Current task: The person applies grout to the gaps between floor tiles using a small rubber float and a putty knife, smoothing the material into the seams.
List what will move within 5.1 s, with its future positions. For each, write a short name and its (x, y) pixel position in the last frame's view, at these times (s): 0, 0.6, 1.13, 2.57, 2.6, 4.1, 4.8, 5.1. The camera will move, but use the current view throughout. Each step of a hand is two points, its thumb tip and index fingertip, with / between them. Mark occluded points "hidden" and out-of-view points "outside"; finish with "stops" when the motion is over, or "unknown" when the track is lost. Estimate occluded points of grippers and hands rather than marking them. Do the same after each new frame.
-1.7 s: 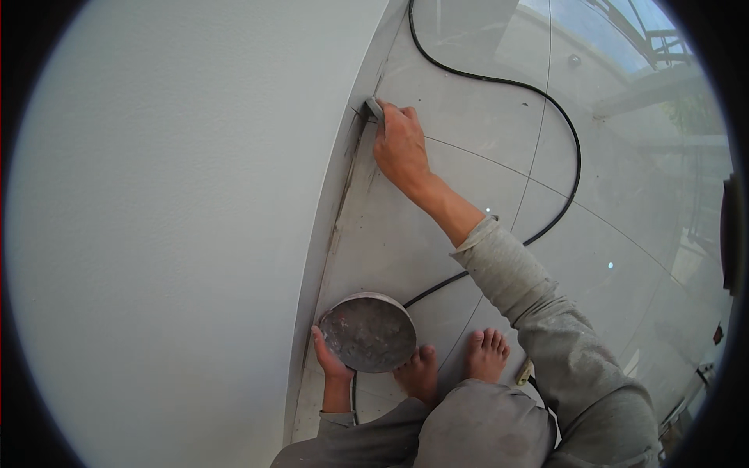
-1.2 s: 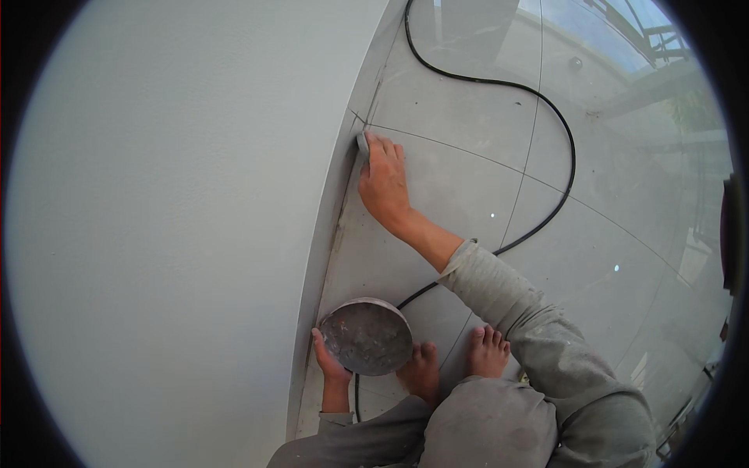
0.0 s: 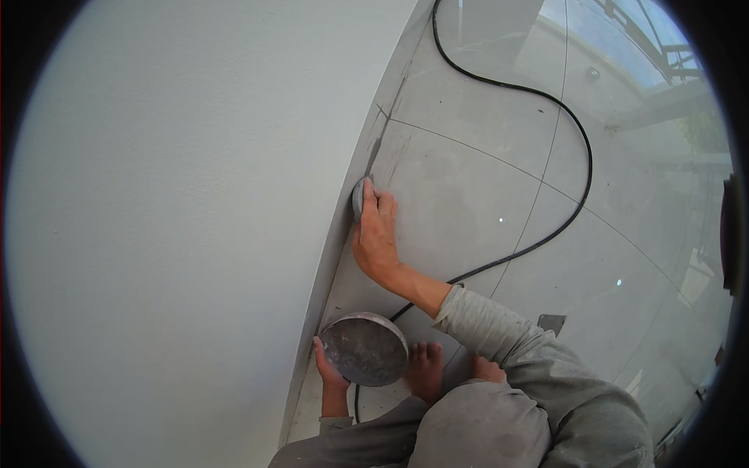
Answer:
gray semicircular rubber float: (360, 199) (358, 223) (358, 242) (425, 57) (421, 59) (383, 152) (365, 185) (420, 84)
right hand: (368, 218)/(368, 179) (373, 243)/(361, 210) (375, 250)/(368, 216) (425, 79)/(424, 58) (424, 76)/(422, 56) (405, 158)/(390, 132) (384, 193)/(366, 174) (423, 95)/(423, 70)

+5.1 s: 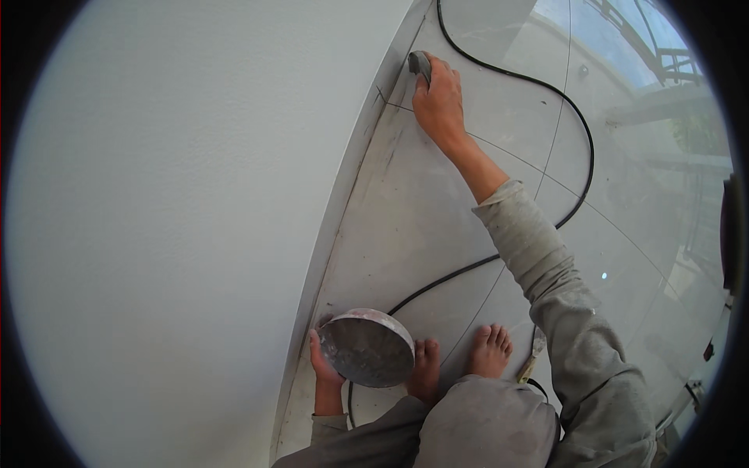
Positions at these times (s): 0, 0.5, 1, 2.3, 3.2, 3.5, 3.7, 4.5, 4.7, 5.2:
gray semicircular rubber float: (421, 67) (409, 125) (383, 151) (388, 201) (423, 96) (454, 148) (442, 110) (513, 152) (520, 186) (500, 155)
right hand: (424, 78)/(425, 52) (413, 127)/(418, 100) (391, 155)/(394, 124) (394, 209)/(388, 184) (443, 93)/(421, 85) (476, 148)/(449, 143) (471, 116)/(442, 106) (536, 169)/(518, 142) (540, 192)/(520, 166) (527, 170)/(512, 143)

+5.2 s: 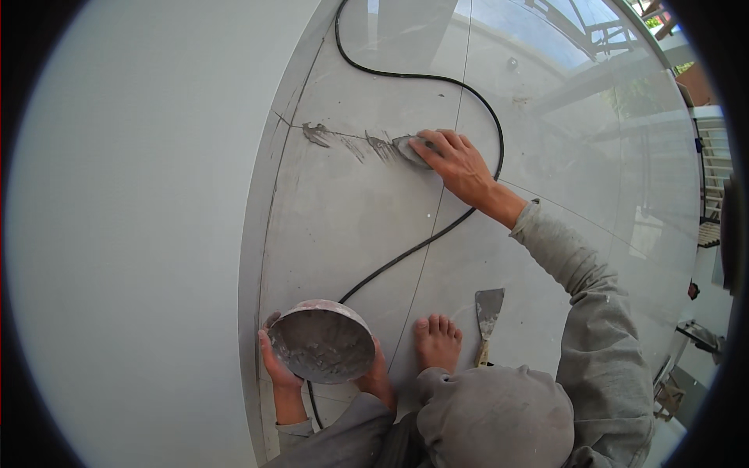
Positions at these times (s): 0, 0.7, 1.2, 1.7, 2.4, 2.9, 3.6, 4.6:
gray semicircular rubber float: (414, 150) (466, 161) (420, 149) (316, 149) (436, 136) (333, 180) (299, 147) (304, 145)
right hand: (444, 159)/(424, 137) (491, 174)/(466, 148) (422, 167)/(428, 143) (333, 163)/(325, 139) (447, 150)/(447, 124) (354, 193)/(340, 170) (324, 152)/(304, 143) (304, 144)/(305, 132)

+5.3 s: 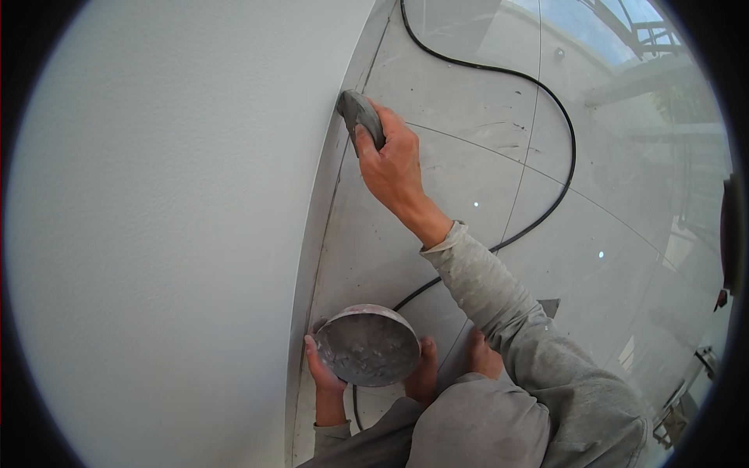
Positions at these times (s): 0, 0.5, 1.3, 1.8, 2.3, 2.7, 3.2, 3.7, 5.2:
gray semicircular rubber float: (362, 119) (359, 121) (356, 126) (384, 148) (475, 214) (505, 243) (510, 237) (516, 239) (455, 191)
round bowl of grout: (367, 345) (368, 346) (367, 342) (367, 339) (393, 293) stops
right hand: (361, 127)/(363, 99) (363, 136)/(362, 101) (363, 142)/(361, 107) (393, 144)/(394, 123) (486, 216)/(483, 186) (514, 247)/(512, 217) (518, 242)/(517, 211) (524, 244)/(524, 213) (462, 184)/(460, 163)

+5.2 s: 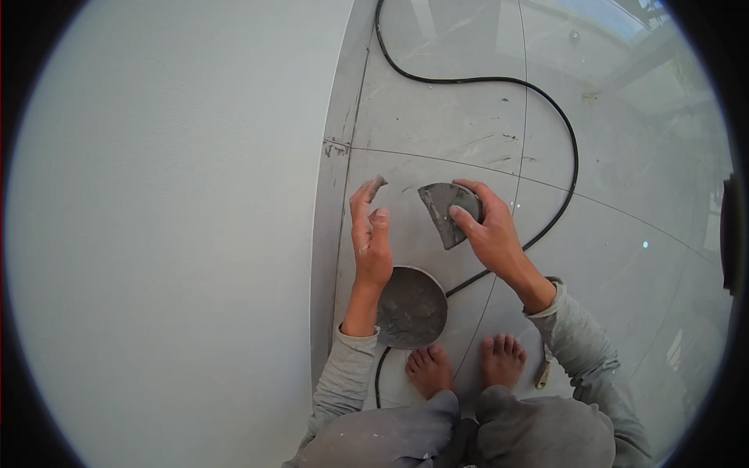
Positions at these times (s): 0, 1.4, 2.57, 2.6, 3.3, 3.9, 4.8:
gray semicircular rubber float: (449, 212) (358, 173) (361, 162) (361, 161) (362, 190) (410, 208) (454, 208)
left hand: (378, 204)/(374, 178) (342, 313)/(343, 287) unknown
right hand: (453, 205)/(454, 183) (359, 174)/(367, 150) (365, 163)/(376, 143) (364, 164)/(374, 145) (364, 189)/(367, 160) (409, 208)/(410, 178) (455, 207)/(456, 180)

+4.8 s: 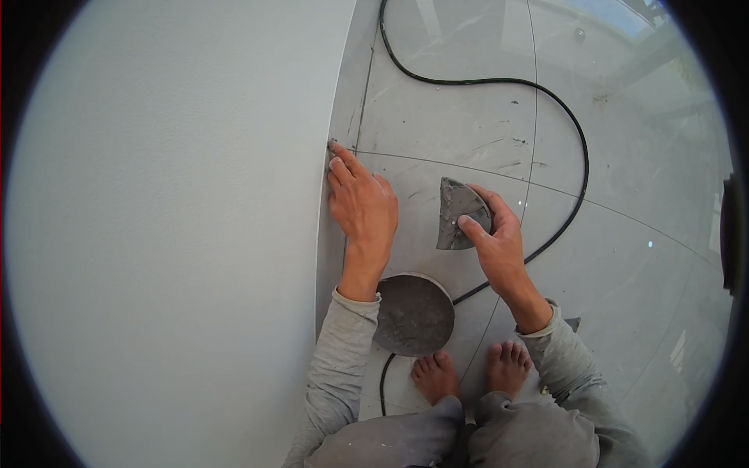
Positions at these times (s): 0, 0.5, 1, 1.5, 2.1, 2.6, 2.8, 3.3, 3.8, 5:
gray semicircular rubber float: (462, 215) (476, 217) (474, 224) (494, 225) (499, 234) (501, 237) (501, 237) (500, 237) (511, 239) hidden
left hand: (375, 173)/(333, 144) (370, 177)/(333, 147) (370, 179)/(332, 145) (339, 189)/(318, 140) (320, 187)/(315, 155) (332, 191)/(331, 149) (329, 189)/(325, 143) (328, 186)/(319, 150) (344, 180)/(334, 152) (333, 196)/(332, 158)
right hand: (463, 215)/(464, 186) (480, 218)/(480, 188) (474, 225)/(475, 195) (500, 227)/(500, 195) (505, 237)/(505, 203) (505, 240)/(506, 207) (508, 239)/(509, 208) (505, 240)/(508, 207) (516, 243)/(520, 210) unknown

